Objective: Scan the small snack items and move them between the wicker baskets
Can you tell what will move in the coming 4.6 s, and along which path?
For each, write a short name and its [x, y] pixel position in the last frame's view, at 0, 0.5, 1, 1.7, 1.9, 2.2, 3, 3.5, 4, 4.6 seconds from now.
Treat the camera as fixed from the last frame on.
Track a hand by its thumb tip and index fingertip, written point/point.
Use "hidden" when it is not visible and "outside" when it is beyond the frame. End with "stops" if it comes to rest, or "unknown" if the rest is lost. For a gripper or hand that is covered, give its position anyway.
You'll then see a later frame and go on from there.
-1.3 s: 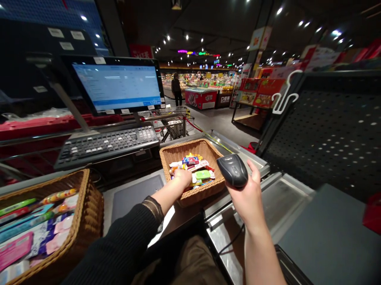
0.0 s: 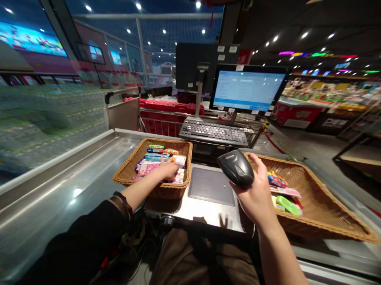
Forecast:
black handheld barcode scanner: [236, 168] [222, 172] [221, 172] [233, 178] [233, 177] [234, 179] [310, 184] outside outside [315, 203]
pink and white lollipop-shaped snack pack: [178, 176] [177, 175] [185, 153] [220, 155] [222, 155] [221, 155] [251, 159] [280, 178] [275, 189] [270, 191]
left hand: [172, 181]/[174, 177] [170, 179]/[173, 179] [177, 152]/[178, 152] [210, 151]/[210, 152] [211, 151]/[211, 153] [210, 151]/[211, 153] [240, 154]/[240, 156] [273, 178]/[270, 179] [263, 186]/[263, 184] [218, 154]/[219, 152]
right hand: [232, 178]/[234, 168] [220, 182]/[222, 172] [222, 183]/[222, 172] [242, 190]/[237, 177] [243, 191]/[238, 179] [242, 190]/[238, 180] [306, 196]/[313, 185] [380, 239]/outside [377, 242]/outside [304, 209]/[308, 207]

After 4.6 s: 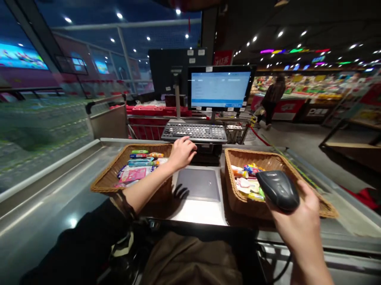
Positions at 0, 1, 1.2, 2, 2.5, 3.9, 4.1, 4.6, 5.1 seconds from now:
black handheld barcode scanner: [278, 189] [223, 183] [220, 184] [208, 185] [210, 187] [244, 177] [291, 179] [337, 206] [321, 200]
pink and white lollipop-shaped snack pack: hidden [160, 170] [161, 172] [183, 152] [191, 156] [217, 159] [246, 168] [266, 179] [265, 187]
left hand: [195, 153]/[197, 151] [158, 171]/[158, 173] [162, 177]/[160, 175] [181, 156]/[185, 151] [186, 162]/[191, 155] [206, 163]/[212, 155] [233, 172]/[238, 163] [256, 188]/[253, 186] [255, 190]/[253, 187]
right hand: [269, 196]/[274, 193] [221, 190]/[222, 183] [219, 192]/[220, 185] [211, 194]/[210, 182] [216, 196]/[214, 185] [244, 188]/[247, 174] [284, 190]/[290, 178] [322, 211]/[332, 200] [312, 208]/[317, 199]

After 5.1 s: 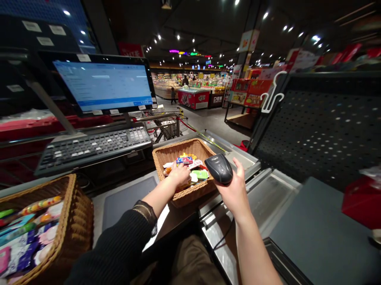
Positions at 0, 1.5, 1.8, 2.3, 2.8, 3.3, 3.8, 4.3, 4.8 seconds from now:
black handheld barcode scanner: [218, 169] [91, 219] [90, 219] [92, 222] [87, 220] [82, 224] [80, 225] [133, 178] [211, 162]
pink and white lollipop-shaped snack pack: [192, 174] [186, 180] stops
pink and white lollipop-shaped snack pack: [48, 235] [58, 236] [59, 236] [60, 236] [19, 227] [28, 215] [32, 214] [95, 183] [172, 166]
left hand: [188, 180]/[187, 177] [62, 239]/[68, 230] [64, 235]/[69, 228] [59, 239]/[69, 230] [12, 233]/[24, 225] [25, 214]/[54, 195] [18, 216]/[51, 196] [78, 187]/[98, 174] [161, 169]/[168, 162]
right hand: [216, 178]/[217, 169] [103, 228]/[90, 212] [103, 228]/[89, 213] [107, 229]/[92, 214] [102, 229]/[87, 214] [102, 230]/[86, 217] [101, 232]/[86, 218] [138, 193]/[137, 178] [210, 174]/[211, 164]

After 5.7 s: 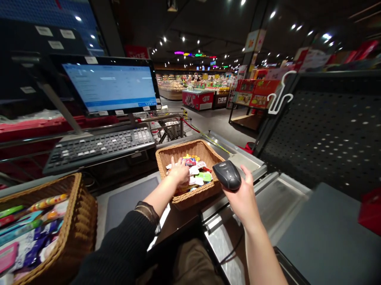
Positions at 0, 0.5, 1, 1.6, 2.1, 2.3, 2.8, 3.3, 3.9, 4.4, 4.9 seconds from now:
black handheld barcode scanner: [227, 175] [206, 173] [162, 190] [145, 201] [113, 209] [106, 223] [111, 223] [112, 221] [114, 223] [143, 198] [226, 174]
white egg-shaped candy: [48, 251] [48, 251] [48, 251] [60, 242] [50, 204] [76, 199] [81, 199] [84, 195] [87, 195] [110, 186] [182, 171]
left hand: [187, 177]/[187, 174] [167, 176]/[169, 169] [45, 254]/[56, 235] [51, 254]/[54, 246] [38, 218]/[49, 199] [64, 213]/[75, 194] [70, 209]/[82, 192] [72, 207]/[84, 190] [74, 206]/[86, 190] [99, 197]/[107, 183] [179, 179]/[178, 171]
right hand: [223, 183]/[225, 175] [199, 185]/[205, 177] [158, 203]/[162, 190] [143, 214]/[145, 198] [126, 220]/[115, 206] [125, 228]/[107, 215] [130, 228]/[116, 220] [132, 227]/[119, 221] [133, 229]/[120, 223] [152, 208]/[146, 192] [221, 184]/[223, 175]

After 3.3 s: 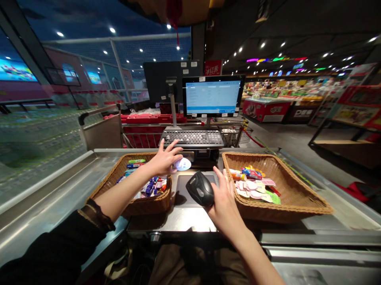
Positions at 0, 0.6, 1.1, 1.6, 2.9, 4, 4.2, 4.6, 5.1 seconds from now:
black handheld barcode scanner: [200, 188] [202, 190] [226, 183] [326, 201] [291, 193] [202, 186] [199, 187] [203, 190] [203, 193]
white egg-shaped candy: [183, 164] [183, 165] [197, 165] [251, 177] [244, 189] stops
flat bright pink snack packet: [133, 184] [133, 184] [133, 184] [133, 184] [133, 184] [137, 185] [144, 175] [178, 171] [182, 172]
left hand: [175, 169]/[182, 161] [175, 169]/[182, 162] [189, 169]/[194, 162] [246, 183]/[245, 175] [235, 184]/[238, 177] [133, 193]/[134, 184] [140, 183]/[142, 172] [170, 175]/[176, 164] [173, 175]/[182, 165]
right hand: [212, 200]/[204, 190] [214, 201]/[205, 192] [232, 194]/[228, 179] [315, 209]/[318, 200] [285, 202]/[288, 192] [204, 195]/[203, 187] [202, 194]/[199, 186] [208, 198]/[203, 185] [213, 204]/[205, 189]

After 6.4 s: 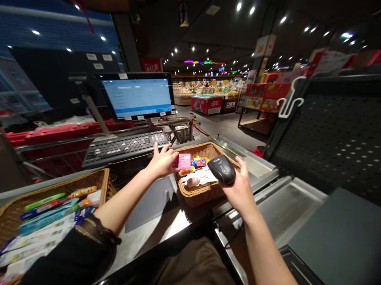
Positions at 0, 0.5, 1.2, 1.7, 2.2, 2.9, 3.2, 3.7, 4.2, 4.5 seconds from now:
black handheld barcode scanner: [221, 169] [231, 174] [213, 172] [146, 195] [129, 211] [133, 207] [134, 210] [138, 210] [166, 184] [215, 170]
flat bright pink snack packet: [183, 162] [201, 167] [197, 172] stops
light blue candy tube: [51, 219] [51, 219] [51, 219] [51, 219] [64, 217] [77, 200] [110, 190] [117, 189] [139, 176] [174, 163]
left hand: [178, 169]/[179, 157] [201, 173]/[198, 167] [185, 175]/[185, 163] [90, 204]/[94, 192] [46, 226]/[63, 219] [63, 210]/[70, 203] [92, 199]/[100, 193] [100, 198]/[108, 192] [126, 183]/[132, 178] [165, 168]/[168, 164]
right hand: [221, 180]/[221, 169] [229, 181]/[230, 173] [212, 181]/[213, 171] [148, 205]/[147, 195] [136, 217]/[128, 206] [140, 214]/[134, 203] [146, 216]/[135, 204] [151, 216]/[141, 205] [171, 195]/[169, 179] [212, 180]/[214, 171]

